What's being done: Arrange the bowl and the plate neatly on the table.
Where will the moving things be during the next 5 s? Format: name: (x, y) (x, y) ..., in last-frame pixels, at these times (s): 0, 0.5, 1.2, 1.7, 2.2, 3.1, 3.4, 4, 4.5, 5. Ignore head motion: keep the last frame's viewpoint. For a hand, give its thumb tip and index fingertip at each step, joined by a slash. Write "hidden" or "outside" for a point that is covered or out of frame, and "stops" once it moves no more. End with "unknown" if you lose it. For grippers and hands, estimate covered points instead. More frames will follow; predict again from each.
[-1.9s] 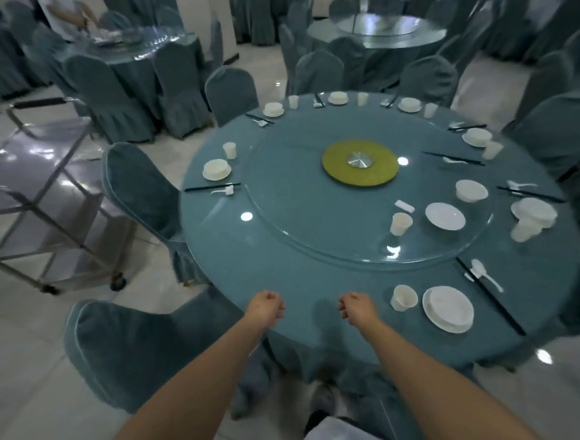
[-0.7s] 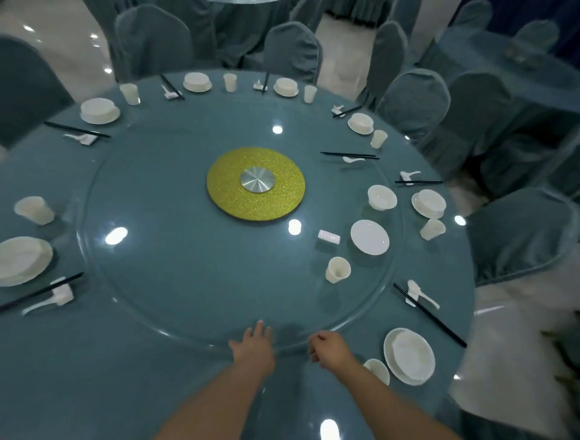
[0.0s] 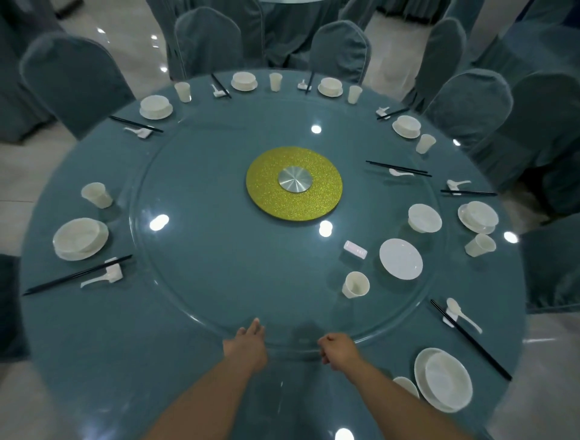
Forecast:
white plate: (401, 259) (401, 259) (401, 259) (401, 259) (308, 304) (181, 369) (171, 382) stops
white bowl: (424, 219) (424, 219) (424, 219) (424, 219) (424, 219) (424, 219) (424, 219) (424, 219) (290, 306) (271, 302)
left hand: (258, 350)/(262, 325) (245, 346)/(243, 320) (269, 347)/(265, 327) (293, 322)/(294, 329) (283, 305)/(283, 313) (157, 395)/(158, 398) (147, 408)/(148, 417) (226, 321)/(225, 330) (272, 309)/(273, 313) (249, 311)/(252, 313)
right hand: (324, 345)/(322, 353) (326, 341)/(323, 347) (327, 340)/(322, 344) (338, 328)/(335, 331) (328, 322)/(326, 326) (215, 368)/(213, 375) (215, 374)/(215, 384) (294, 339)/(290, 344) (322, 333)/(319, 338) (314, 329)/(309, 336)

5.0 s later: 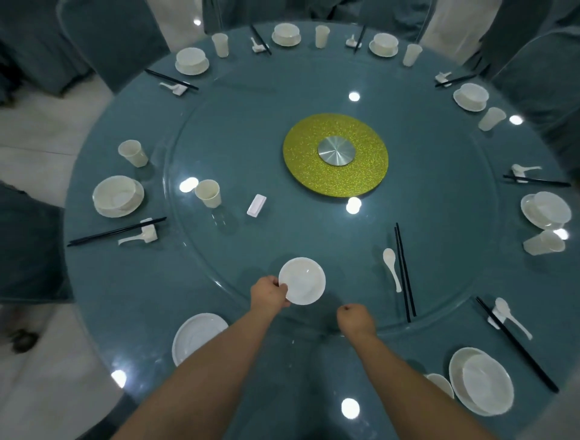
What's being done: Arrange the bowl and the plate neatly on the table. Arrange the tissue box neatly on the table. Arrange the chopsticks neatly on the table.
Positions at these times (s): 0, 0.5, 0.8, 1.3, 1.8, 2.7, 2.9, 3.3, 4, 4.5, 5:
white bowl: (302, 280) (239, 300) (208, 322) (202, 340) (200, 345) stops
small white rectangular box: (256, 205) (256, 205) (256, 205) (256, 205) (256, 205) (256, 205) (260, 205) (272, 233) (280, 357) (274, 359) (275, 359)
left hand: (280, 288)/(283, 290) (214, 320)/(219, 321) (184, 346)/(189, 347) (178, 360)/(183, 367) (211, 320)/(211, 322) (253, 222)/(247, 224) (262, 214)/(250, 210) (261, 239)/(257, 247) (263, 355)/(276, 351) (251, 351)/(256, 345) (261, 330)/(271, 328)
right hand: (347, 314)/(341, 321) (321, 322)/(324, 325) (290, 325)/(294, 328) (282, 327)/(282, 328) (295, 322)/(295, 317) (299, 261)/(298, 269) (297, 257)/(295, 260) (299, 267)/(299, 275) (301, 363)/(291, 368) (293, 367)/(284, 369) (312, 339)/(307, 350)

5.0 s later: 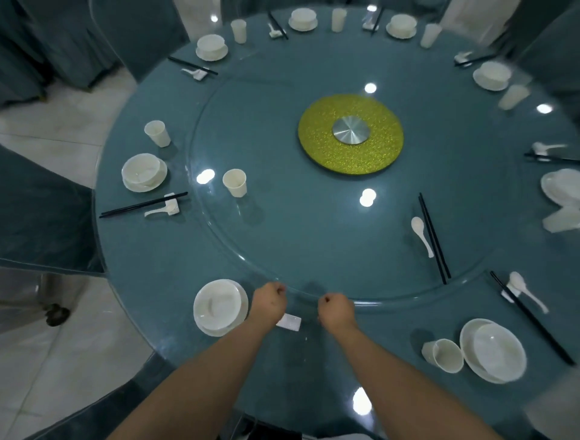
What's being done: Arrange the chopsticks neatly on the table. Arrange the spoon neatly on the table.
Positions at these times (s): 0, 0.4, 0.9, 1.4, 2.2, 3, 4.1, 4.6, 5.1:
pair of black chopsticks: (434, 238) (434, 238) (433, 231) (440, 231) (294, 278) (269, 338) (274, 330) stops
left hand: (278, 292)/(286, 292) (330, 256)/(335, 258) (372, 251)/(379, 257) (386, 250)/(398, 255) (298, 294)/(299, 294) (259, 360)/(252, 375) (273, 337)/(265, 341) (350, 275)/(342, 282) (366, 254)/(361, 260)
right hand: (326, 302)/(321, 311) (405, 271)/(396, 275) (446, 267)/(449, 272) (444, 268)/(451, 276) (301, 320)/(307, 327) (268, 342)/(268, 358) (327, 312)/(326, 329) (425, 261)/(423, 265) (429, 250)/(429, 254)

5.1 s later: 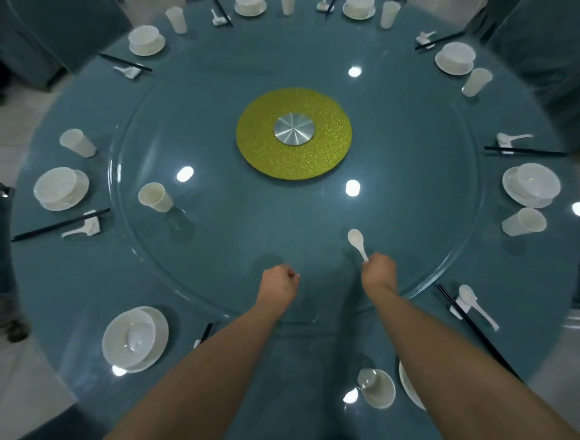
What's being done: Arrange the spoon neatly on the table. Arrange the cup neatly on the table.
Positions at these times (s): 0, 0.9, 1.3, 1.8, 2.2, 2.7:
white soup spoon: (359, 245) (222, 359) (215, 361) stops
left hand: (295, 274)/(291, 280) (198, 374)/(188, 394) (181, 369)/(174, 388) (158, 301)/(158, 317) (143, 212)/(137, 215) (142, 199)/(144, 198)
right hand: (369, 265)/(370, 269) (214, 384)/(212, 397) (210, 379)/(207, 400) (206, 312)/(199, 328) (178, 233)/(173, 241) (191, 214)/(186, 221)

